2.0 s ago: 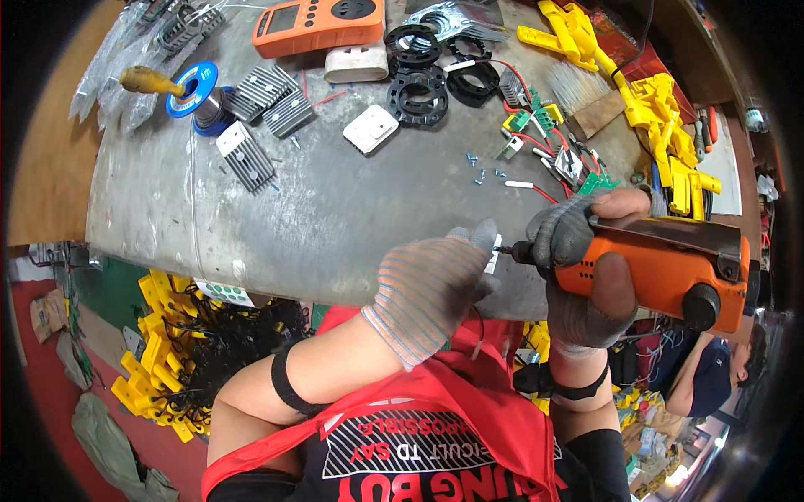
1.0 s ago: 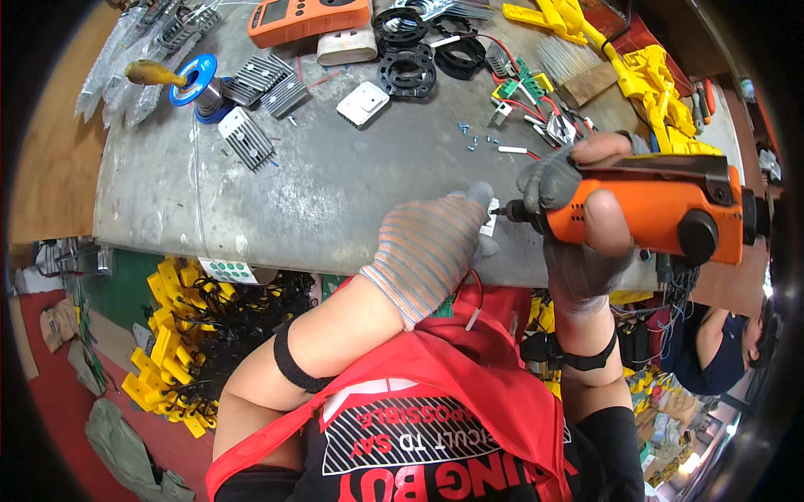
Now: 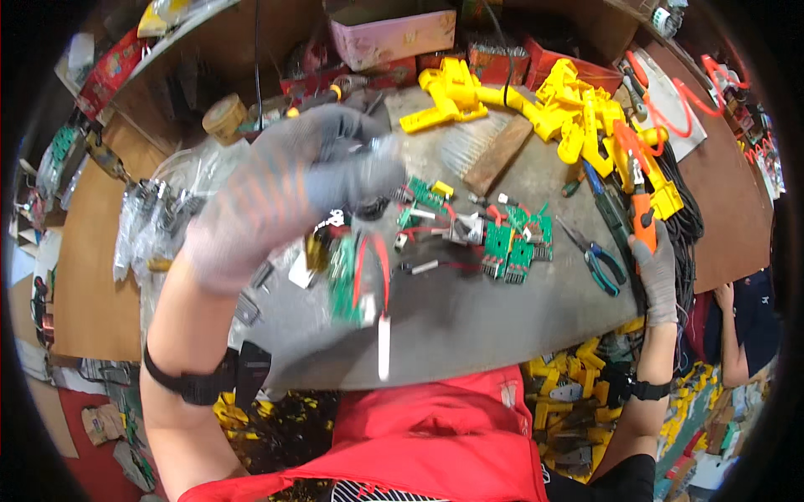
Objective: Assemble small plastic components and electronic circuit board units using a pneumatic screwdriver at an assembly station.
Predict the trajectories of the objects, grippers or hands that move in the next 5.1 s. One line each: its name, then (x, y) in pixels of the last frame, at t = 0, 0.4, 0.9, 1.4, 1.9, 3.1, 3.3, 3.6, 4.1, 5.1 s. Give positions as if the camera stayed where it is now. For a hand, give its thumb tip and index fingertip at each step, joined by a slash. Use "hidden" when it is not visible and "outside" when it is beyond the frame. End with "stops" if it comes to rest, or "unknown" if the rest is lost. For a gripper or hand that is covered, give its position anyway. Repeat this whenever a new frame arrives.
orange pneumatic screwdriver: (643, 221) (651, 194) (642, 208) (625, 231) stops
square aluminium heat sink: (244, 306) (244, 306) (244, 306) (244, 306) (259, 314) (397, 335) (393, 334) (391, 330) stops
green circuit board with red wires: hidden hidden hidden hidden (499, 233) (526, 297) (604, 268) (470, 348) (352, 372) hidden
left hand: (419, 180)/(389, 152) (287, 113)/(313, 76) (146, 449)/(143, 442) (161, 384)/(150, 355) (259, 330)/(258, 300) (387, 349)/(407, 311) (390, 350)/(401, 310) (420, 349)/(416, 309) (364, 355)/(359, 316) (365, 278)/(366, 271)
right hand: (637, 237)/(645, 224) (647, 212)/(652, 186) unknown

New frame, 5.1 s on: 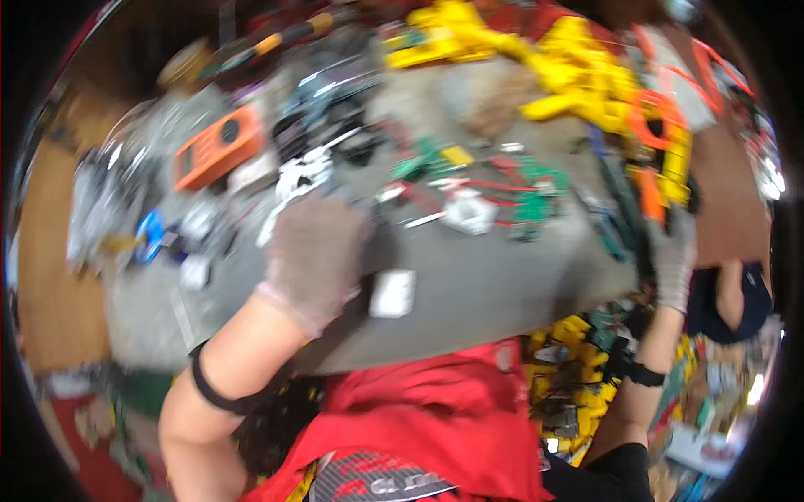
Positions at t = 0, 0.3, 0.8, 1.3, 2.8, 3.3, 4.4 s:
orange pneumatic screwdriver: (651, 196) (657, 193) (701, 189) (606, 240) (641, 309) (650, 321) (686, 500)
left hand: (351, 240)/(352, 232) (342, 230)/(337, 216) (357, 264)/(357, 252) (501, 262)/(504, 245) (461, 242)/(472, 221) (524, 275)/(523, 268) (469, 314)/(467, 299)
right hand: (647, 216)/(664, 198) (635, 213)/(653, 192) (680, 202)/(675, 175) (570, 244)/(529, 185) (624, 250)/(639, 191) (619, 271)/(619, 222) (697, 306)/(676, 249)

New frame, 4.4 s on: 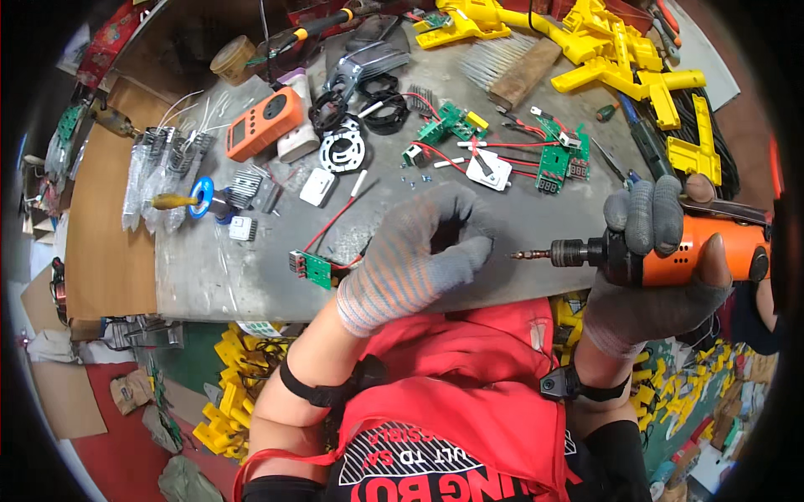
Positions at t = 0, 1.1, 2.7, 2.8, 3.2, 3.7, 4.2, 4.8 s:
orange pneumatic screwdriver: (685, 251) (632, 217) (437, 182) (434, 184) (410, 188) (396, 185) (381, 193) (662, 103)
square aluminium heat sink: (411, 243) (411, 243) (436, 237) (439, 238) hidden hidden hidden (450, 260)
green circuit board with red wires: (315, 269) hidden (349, 286) (351, 285) (364, 284) (365, 280) (363, 284) (347, 257)
left hand: (485, 258)/(487, 247) (365, 259)/(358, 243) (432, 268)/(420, 250) (433, 265)/(419, 248) (435, 261)/(422, 239) (434, 259)/(426, 235) (423, 257)/(422, 243) (460, 250)/(465, 197)
right hand: (722, 250)/(690, 182) (681, 214)/(649, 143) (437, 200)/(456, 139) (433, 203)/(454, 142) (408, 208)/(437, 146) (398, 204)/(426, 154) (378, 222)/(400, 166) (530, 153)/(530, 64)

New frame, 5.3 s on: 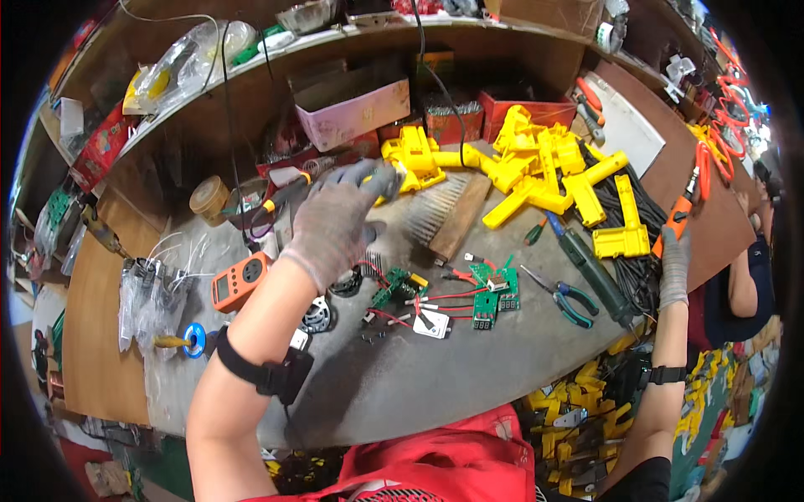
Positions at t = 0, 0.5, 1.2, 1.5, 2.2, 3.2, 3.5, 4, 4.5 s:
orange pneumatic screwdriver: (675, 223) (652, 232) (629, 247) stops
square aluminium heat sink: (404, 277) (396, 175) stops
green circuit board with red wires: (339, 288) (353, 193) stops
square aluminium heat sink: (299, 340) (299, 340) (299, 340) (299, 340) (299, 340) (299, 340) (302, 352) (369, 380) (371, 388)
square aluminium heat sink: (253, 344) (253, 344) (253, 344) hidden hidden (243, 324) (262, 351) (328, 388) (351, 389)
black and yellow soldering iron: (284, 195) (284, 195) (284, 195) (298, 183) hidden (285, 208) stops
left hand: (373, 221)/(391, 181) (312, 340)/(324, 324) (252, 269)/(241, 241) (295, 215)/(292, 197) (301, 235)/(297, 199) (246, 356)/(260, 332) (266, 374)/(257, 332) (348, 409)/(316, 382) (373, 411)/(348, 367)
right hand: (666, 224)/(671, 221) (645, 250)/(667, 225) (472, 259)/(471, 225) (399, 246)/(397, 224) (352, 211)/(345, 198) (366, 356)/(344, 346) (316, 349)/(294, 342) (421, 391)/(383, 373) (394, 405)/(368, 364)

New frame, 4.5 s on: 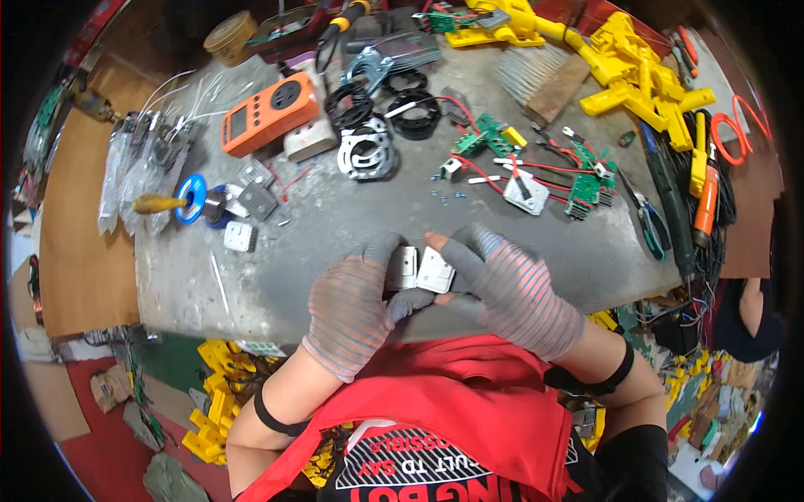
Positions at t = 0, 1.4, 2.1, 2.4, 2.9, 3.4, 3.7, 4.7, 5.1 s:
green circuit board with red wires: (593, 178) (593, 178) (593, 178) (593, 178) (590, 160) (627, 210) (584, 273) (376, 313) (310, 320)
green circuit board with heat sink: (498, 136) (511, 2) (512, 42) stops
green circuit board with heat sink: (469, 144) (469, 144) (530, 10) (552, 32) stops
left hand: (424, 300)/(400, 237) (381, 264)/(381, 218) (370, 268)/(371, 231) (373, 266)/(374, 228) (369, 277)/(375, 245) (478, 282)/(483, 240) (474, 297)/(458, 252) (364, 304)/(353, 275) (411, 219)/(417, 195)
right hand: (452, 295)/(431, 236) (545, 32)/(553, 6) (544, 31)/(549, 17) (583, 50)/(588, 32) (610, 178)/(610, 153) (649, 259)/(651, 227) (586, 322)/(596, 298) (610, 256)/(615, 241) (690, 219)/(706, 202)

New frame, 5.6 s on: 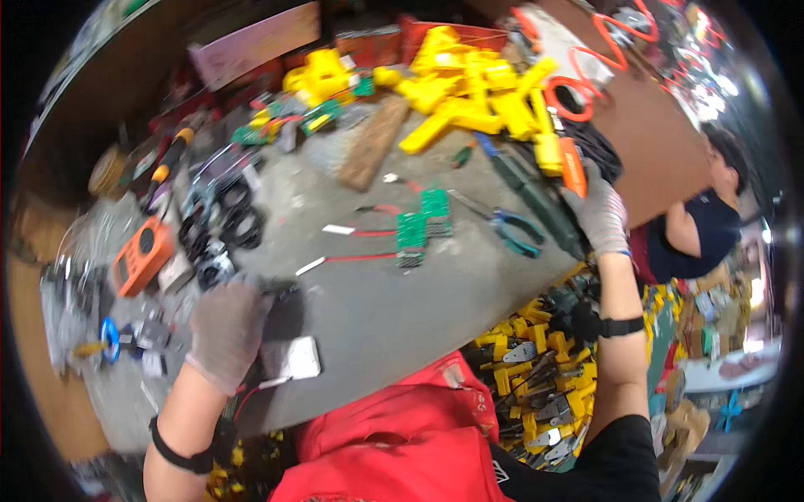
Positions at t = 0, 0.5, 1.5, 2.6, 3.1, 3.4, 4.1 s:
orange pneumatic screwdriver: (573, 167) (640, 151) (283, 379) (282, 341) (214, 379) (209, 374) (195, 394)
left hand: (270, 303)/(262, 294) (236, 338)/(231, 327) (276, 370)/(286, 359) (273, 382)/(263, 370) (299, 370)/(288, 365) (300, 372)/(289, 365) (308, 369)/(292, 360)
right hand: (572, 192)/(593, 162) (653, 150)/(634, 146) (454, 296)/(358, 233) (403, 290)/(347, 233) (316, 349)/(300, 275) (292, 342)/(289, 281) (272, 375)/(273, 296)

